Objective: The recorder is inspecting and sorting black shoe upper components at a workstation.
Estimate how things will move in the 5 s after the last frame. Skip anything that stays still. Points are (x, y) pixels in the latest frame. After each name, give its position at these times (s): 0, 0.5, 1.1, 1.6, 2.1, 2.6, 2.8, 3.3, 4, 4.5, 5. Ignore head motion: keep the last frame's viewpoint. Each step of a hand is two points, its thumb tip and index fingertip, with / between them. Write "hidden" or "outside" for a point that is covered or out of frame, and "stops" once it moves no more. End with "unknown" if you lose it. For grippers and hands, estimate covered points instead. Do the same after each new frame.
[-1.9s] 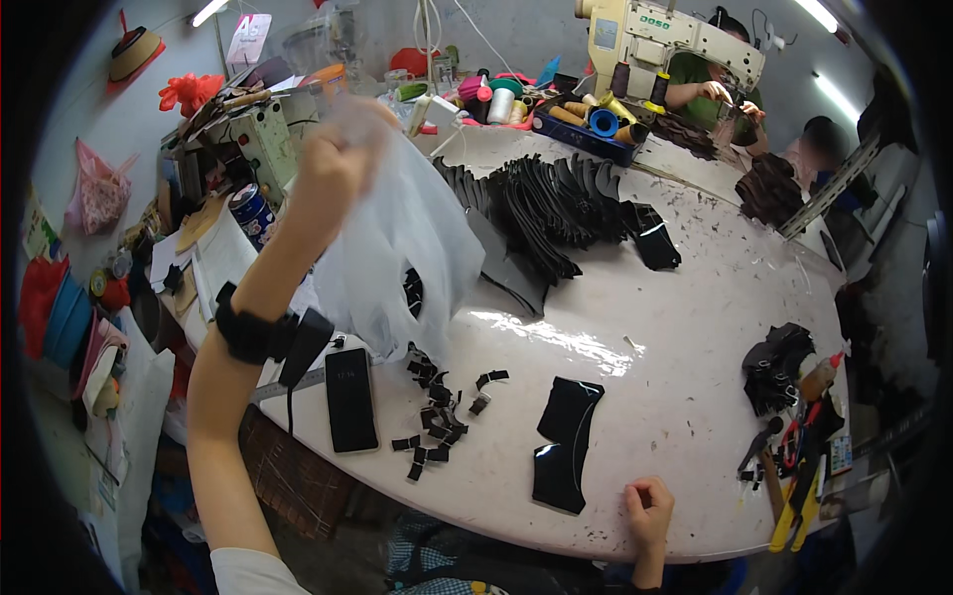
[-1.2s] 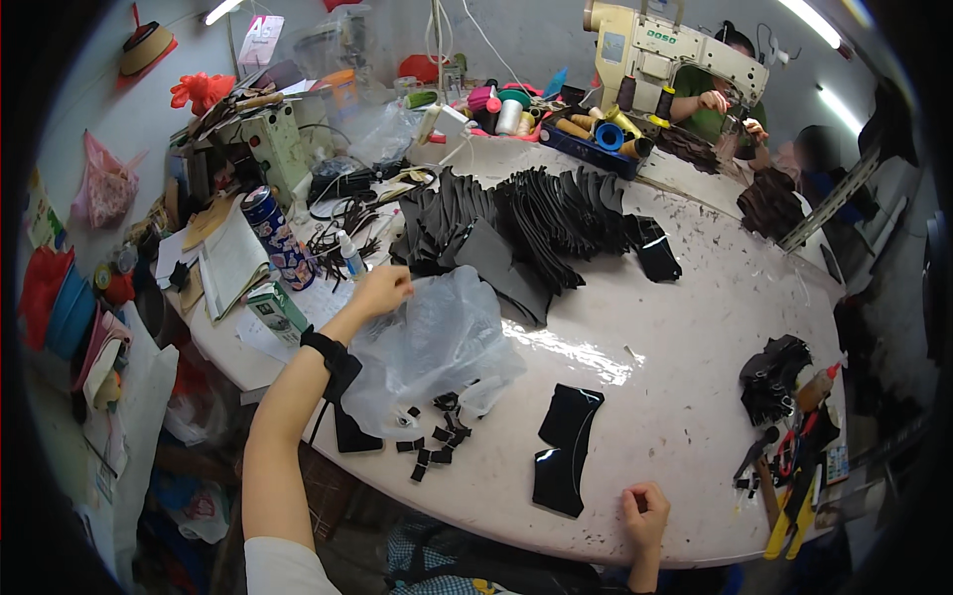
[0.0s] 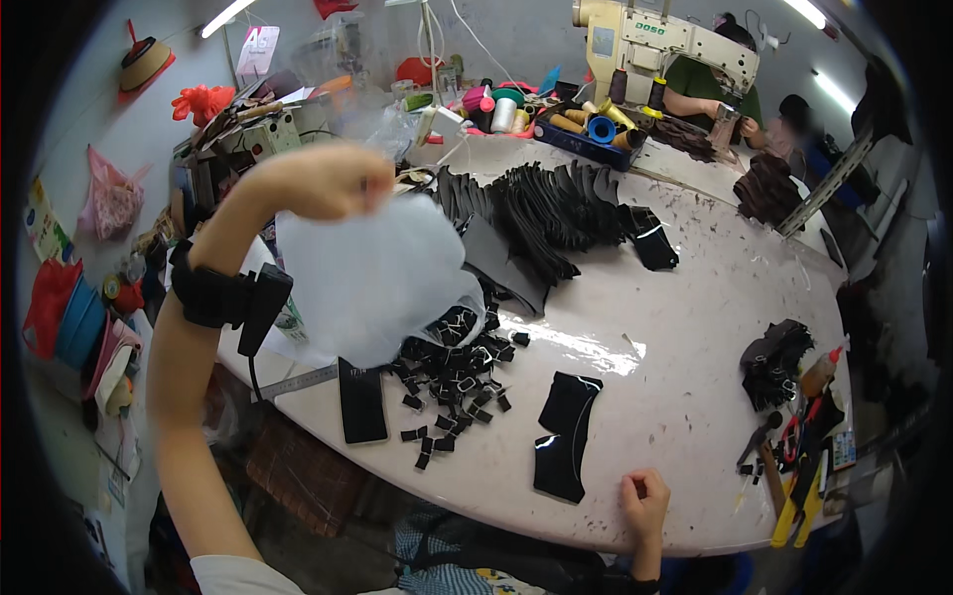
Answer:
translucent white plastic bag: (372, 275) (417, 343) (510, 200) (356, 217) (382, 195) (393, 210) stops
small black strap with metal buckle: hidden hidden hidden hidden hidden hidden hidden hidden (406, 363) (523, 517) (563, 531)
left hand: (360, 208)/(371, 196) (450, 313)/(450, 253) (399, 153)/(405, 157) (319, 123)/(328, 130) (354, 186)/(368, 159) (373, 247)/(374, 240) (373, 259)/(374, 242) (369, 256)/(371, 247) (404, 367)/(407, 361) (523, 520)/(529, 510) (547, 554)/(569, 530)
right hand: (628, 479)/(630, 480) (627, 479)/(630, 480) (628, 479)/(630, 480) (625, 479)/(628, 480) (631, 480)/(632, 482) (632, 480)/(634, 481) (633, 479)/(635, 481) (635, 477)/(635, 481) (631, 475)/(634, 477) (591, 511)/(592, 503) (568, 539)/(575, 536)

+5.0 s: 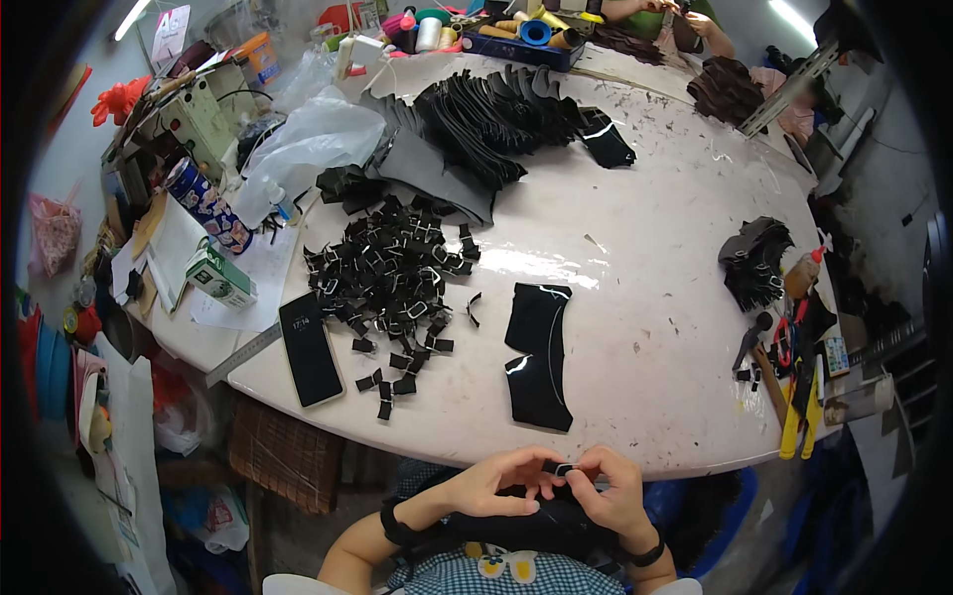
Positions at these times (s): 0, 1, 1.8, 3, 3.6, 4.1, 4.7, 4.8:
glossy black shoe upper piece: (538, 356) (538, 356) (540, 382) (527, 409) (642, 493) (527, 416) (537, 405) (535, 408)
small black strap with metal buckle: (557, 469) (578, 477) (562, 461) (575, 479) (568, 464) (570, 477) stops
left hand: (544, 498)/(564, 466) (520, 392)/(511, 364) (517, 420)/(499, 402) (552, 483)/(557, 462) (554, 493)/(573, 473) (551, 480)/(563, 459) (552, 466)/(552, 451) (553, 465)/(554, 455)

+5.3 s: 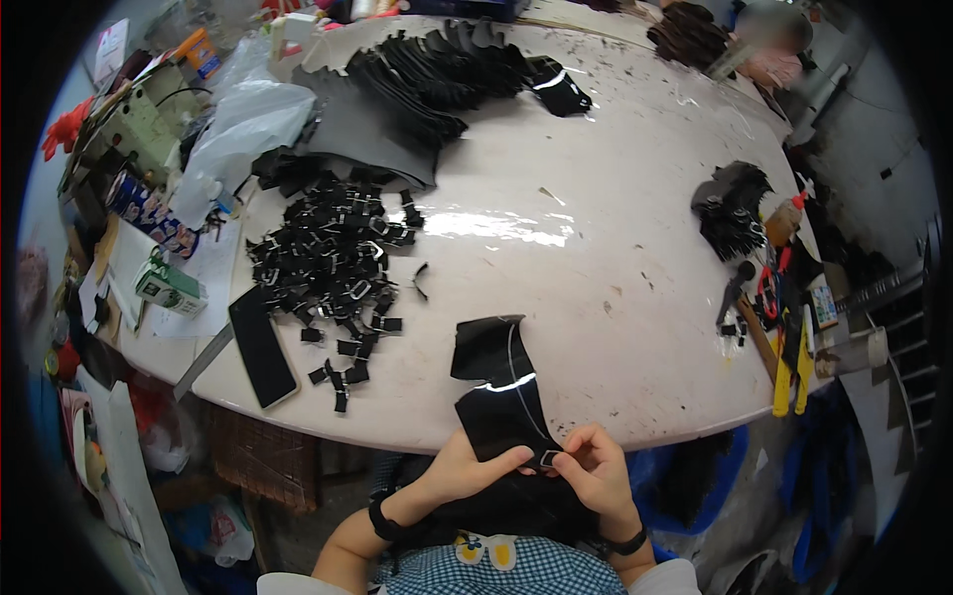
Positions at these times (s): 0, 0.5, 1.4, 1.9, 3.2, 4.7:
glossy black shoe upper piece: (500, 387) (664, 316) (670, 297) stops
small black strap with metal buckle: (549, 458) (680, 375) (674, 361) stops
stack of black shoe upper pieces: (377, 131) (377, 131) (390, 143) (401, 123) (507, 374) (499, 334)
left hand: (526, 453)/(530, 440) (481, 443)/(485, 402) (351, 149)/(378, 131) (363, 119)/(393, 100) (486, 399)/(537, 374) outside
right hand: (554, 459)/(565, 443) (674, 380)/(688, 358) (655, 393)/(661, 387) (655, 396)/(658, 391) (524, 467)/(559, 383) (527, 404)/(557, 351)

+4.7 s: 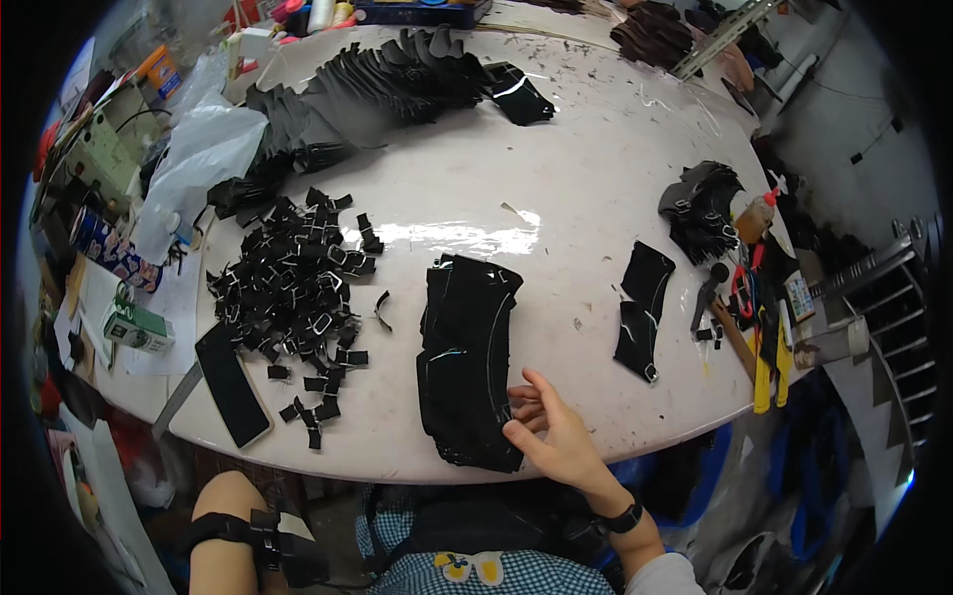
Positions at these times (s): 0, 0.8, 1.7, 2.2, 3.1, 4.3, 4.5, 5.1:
glossy black shoe upper piece: (468, 358) (470, 359) (470, 359) (470, 359) (469, 366) (465, 378) (464, 379) (530, 378)
small black strap with metal buckle: hidden (399, 332) (509, 497) (516, 496) (541, 483) (533, 472) (534, 470) (539, 461)
left hand: outside (384, 343)/(391, 331) (500, 492)/(502, 459) (510, 498)/(509, 482) (468, 431)/(440, 425) (502, 475)/(503, 451) (501, 476)/(503, 452) (511, 477)/(516, 456)
right hand: (502, 430)/(528, 372) (556, 461)/(561, 426) (500, 494)/(509, 476) (519, 493)/(522, 480) (539, 483)/(543, 481) (519, 472)/(526, 464) (516, 472)/(527, 460) (518, 449)/(528, 437)

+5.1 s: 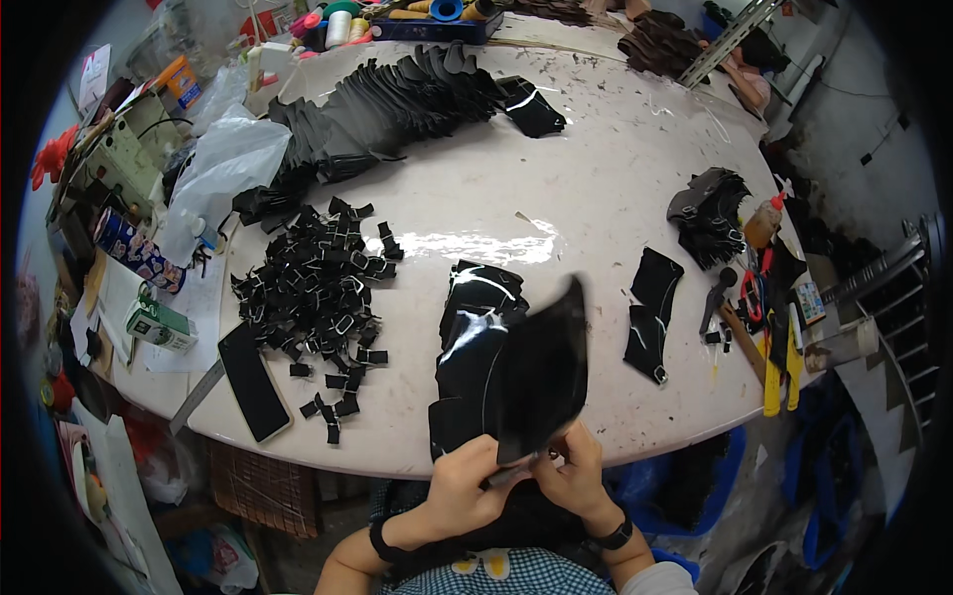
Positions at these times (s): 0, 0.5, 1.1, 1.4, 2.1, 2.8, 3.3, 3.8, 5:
glossy black shoe upper piece: (541, 375) (476, 387) (477, 381) (477, 378) (503, 385) (642, 306) stops
small black strap with metal buckle: (548, 454) (536, 460) (534, 457) (525, 459) (568, 442) (663, 365) stops
left hand: (522, 472)/(527, 450) (513, 461)/(519, 433) (502, 487)/(520, 448) (503, 454)/(504, 438) (512, 498)/(510, 450) (489, 469)/(500, 423) outside outside outside
right hand: (530, 446)/(539, 434) (525, 466)/(528, 445) (527, 459)/(543, 442) (522, 465)/(540, 454) (548, 438)/(557, 420) (648, 372)/(659, 347) (574, 426)/(579, 400) (564, 434)/(565, 411) (567, 450)/(566, 433)

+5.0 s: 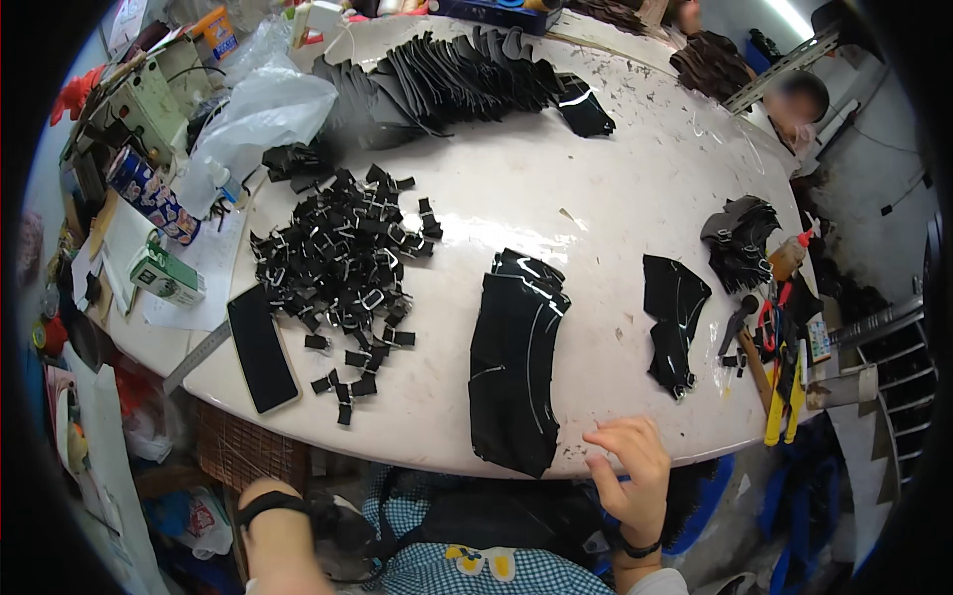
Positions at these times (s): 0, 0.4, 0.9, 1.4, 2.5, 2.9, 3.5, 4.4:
small black strap with metal buckle: (399, 338) (399, 340) (469, 452) (518, 483) (542, 491) (533, 490) (532, 490) (530, 502)
left hand: outside (398, 347)/(391, 331) (466, 442)/(472, 432) (503, 477)/(517, 471) (522, 504)/(532, 466) (511, 477)/(529, 476) (521, 490)/(522, 482) (517, 507)/(521, 495)
right hand: (589, 455)/(593, 438) (576, 477)/(579, 463) (534, 496)/(537, 481) (532, 487)/(513, 490) (544, 486)/(538, 489) (539, 486)/(534, 479) (534, 496)/(536, 491) (538, 512)/(545, 503)

